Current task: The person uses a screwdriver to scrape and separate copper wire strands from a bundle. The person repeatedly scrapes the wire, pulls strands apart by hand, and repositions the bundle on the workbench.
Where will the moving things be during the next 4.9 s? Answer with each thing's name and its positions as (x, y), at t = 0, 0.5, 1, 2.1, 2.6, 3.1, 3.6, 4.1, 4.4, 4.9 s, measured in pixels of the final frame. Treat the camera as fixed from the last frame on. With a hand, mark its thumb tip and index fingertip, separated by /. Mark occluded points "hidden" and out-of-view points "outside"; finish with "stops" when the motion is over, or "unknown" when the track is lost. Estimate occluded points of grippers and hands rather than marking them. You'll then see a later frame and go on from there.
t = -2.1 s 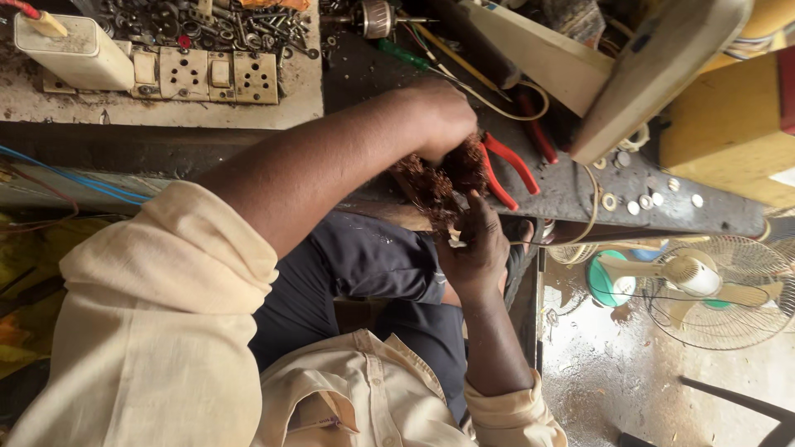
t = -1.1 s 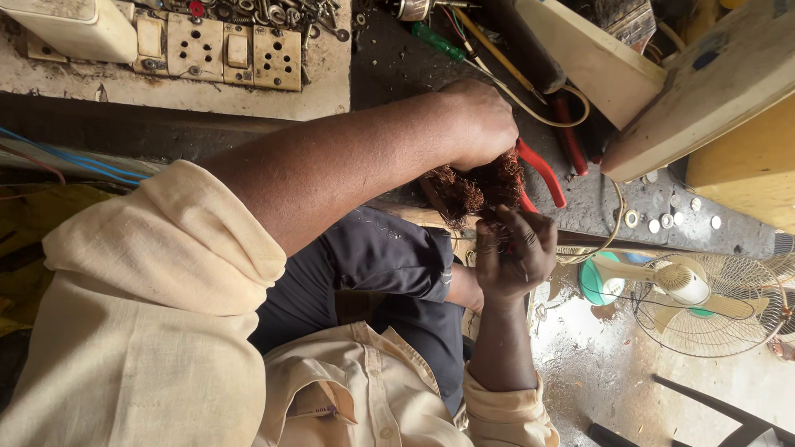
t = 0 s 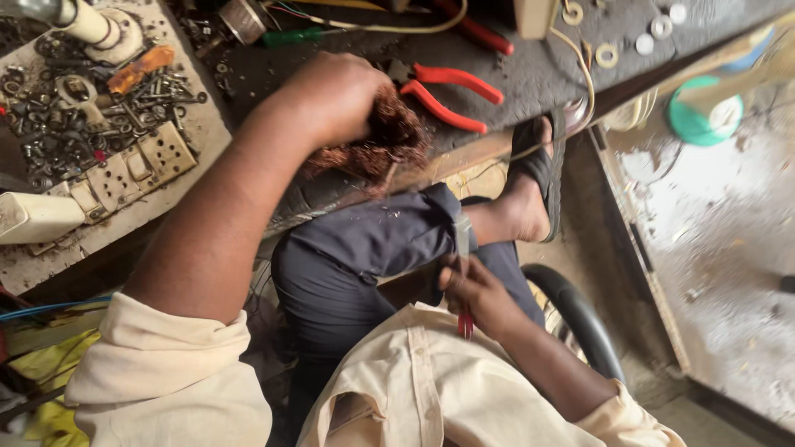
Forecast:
copper wire bundle on a metal core: (379, 139) (360, 139) (354, 139) (391, 132) (389, 132) (386, 121) (385, 122) (395, 133) stops
red-handled screwdriver: (465, 283) (431, 254) (453, 235) (449, 240) (468, 224) (404, 139) (423, 107) (478, 139) (493, 227) (472, 222)
left hand: (360, 121)/(384, 97) (360, 120)/(366, 94) (345, 121)/(358, 93) (395, 171)/(390, 129) (388, 154)/(386, 135) (383, 155)/(383, 126) (371, 145)/(370, 134) (389, 165)/(385, 136) (389, 210)/(404, 150) (394, 190)/(404, 141)
right hand: (447, 268)/(441, 260) (453, 294)/(447, 257) (481, 269)/(478, 242) (476, 273)/(475, 245) (476, 251)/(491, 212) (398, 152)/(410, 117) (409, 139)/(432, 102) (460, 173)/(472, 140) (495, 248)/(497, 219) (491, 250)/(479, 218)

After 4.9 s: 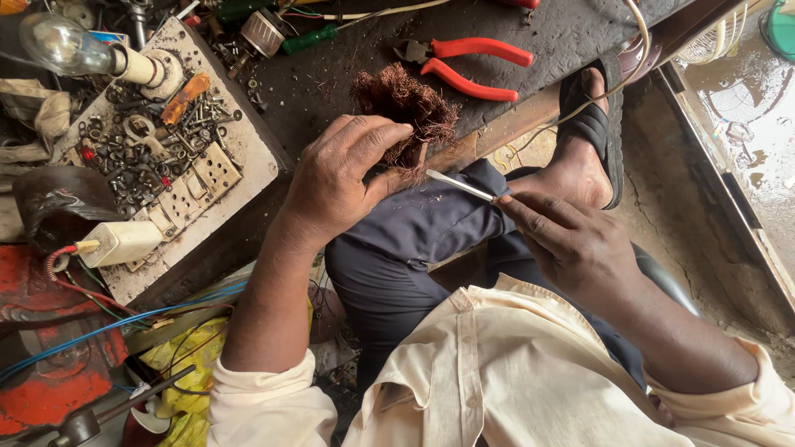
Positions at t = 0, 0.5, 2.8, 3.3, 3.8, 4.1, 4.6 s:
red-handled screwdriver: (499, 201) (486, 186) (510, 182) (528, 162) (510, 134) (472, 123) (488, 118)
left hand: (405, 177)/(406, 126) (423, 150)/(405, 120) unknown
right hand: (519, 232)/(502, 199) (510, 225)/(488, 181) (531, 206)/(511, 186) (548, 181)/(532, 167) (461, 165)/(497, 112) (444, 144)/(463, 119) (459, 118)/(473, 108)

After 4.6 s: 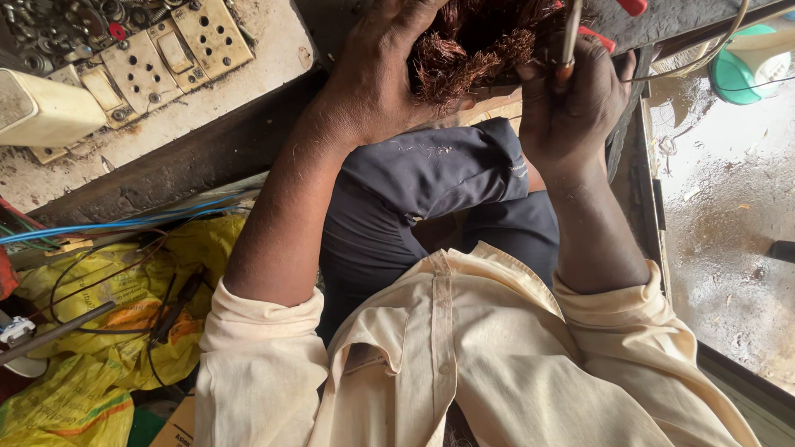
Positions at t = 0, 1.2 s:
copper wire bundle on a metal core: (482, 47) (448, 67)
red-handled screwdriver: (563, 72) (611, 190)
left hand: (456, 104)/outside (466, 98)/(447, 51)
right hand: (527, 63)/(549, 54) (611, 219)/(621, 182)

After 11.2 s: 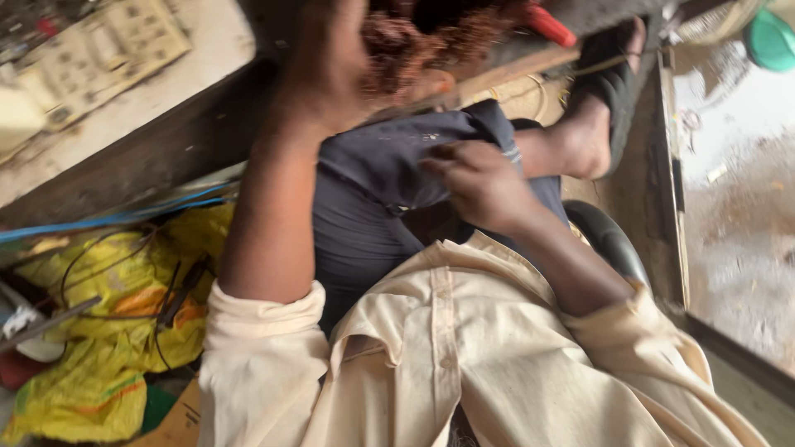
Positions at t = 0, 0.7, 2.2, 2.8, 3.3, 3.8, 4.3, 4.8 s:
copper wire bundle on a metal core: (429, 43) (417, 40) (382, 29) (390, 11) (390, 12) (379, 35) (342, 56) (338, 93)
left hand: (429, 90)/outside (416, 93)/outside (398, 74)/outside (391, 89)/outside (403, 87)/outside (390, 112)/outside (376, 119)/outside (376, 142)/(288, 12)
right hand: (457, 175)/(433, 163) (438, 148)/(427, 134) (522, 112)/(519, 102) (453, 77)/(452, 72) (451, 86)/(456, 80) (503, 111)/(506, 99) (342, 136)/(362, 50) (328, 160)/(349, 81)

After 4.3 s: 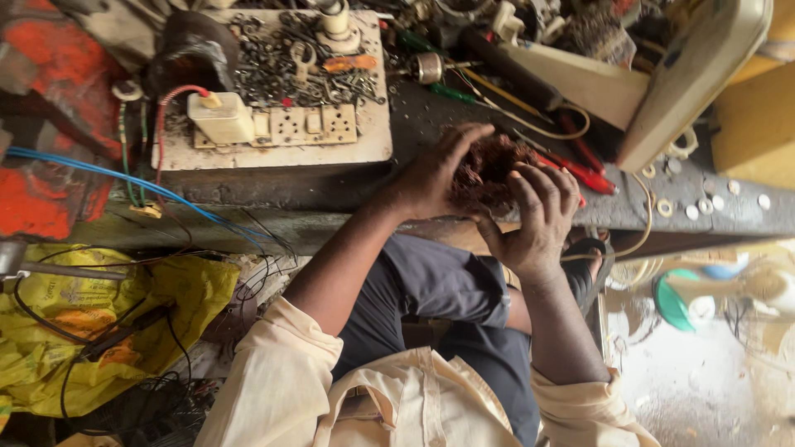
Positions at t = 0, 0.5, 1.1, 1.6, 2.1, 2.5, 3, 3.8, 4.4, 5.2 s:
copper wire bundle on a metal core: (492, 174) (486, 188) (487, 193) (490, 179) (490, 184) (481, 186) (457, 178) (466, 180) (478, 192) (481, 199)
left hand: (479, 215)/(487, 127) (480, 225)/(484, 146) (474, 217)/(477, 159) (485, 220)/(463, 122) (483, 226)/(465, 123) (467, 224)/(459, 135) (458, 215)/(441, 132) (461, 221)/(453, 148) (461, 223)/(468, 169) (468, 232)/(476, 175)
right hand: (474, 210)/(516, 173) (468, 216)/(497, 184) (468, 209)/(498, 184) (476, 210)/(518, 182) (484, 213)/(519, 189) (488, 226)/(509, 197) (457, 239)/(499, 183) (487, 208)/(504, 171) (484, 219)/(492, 202) (495, 204)/(493, 197)

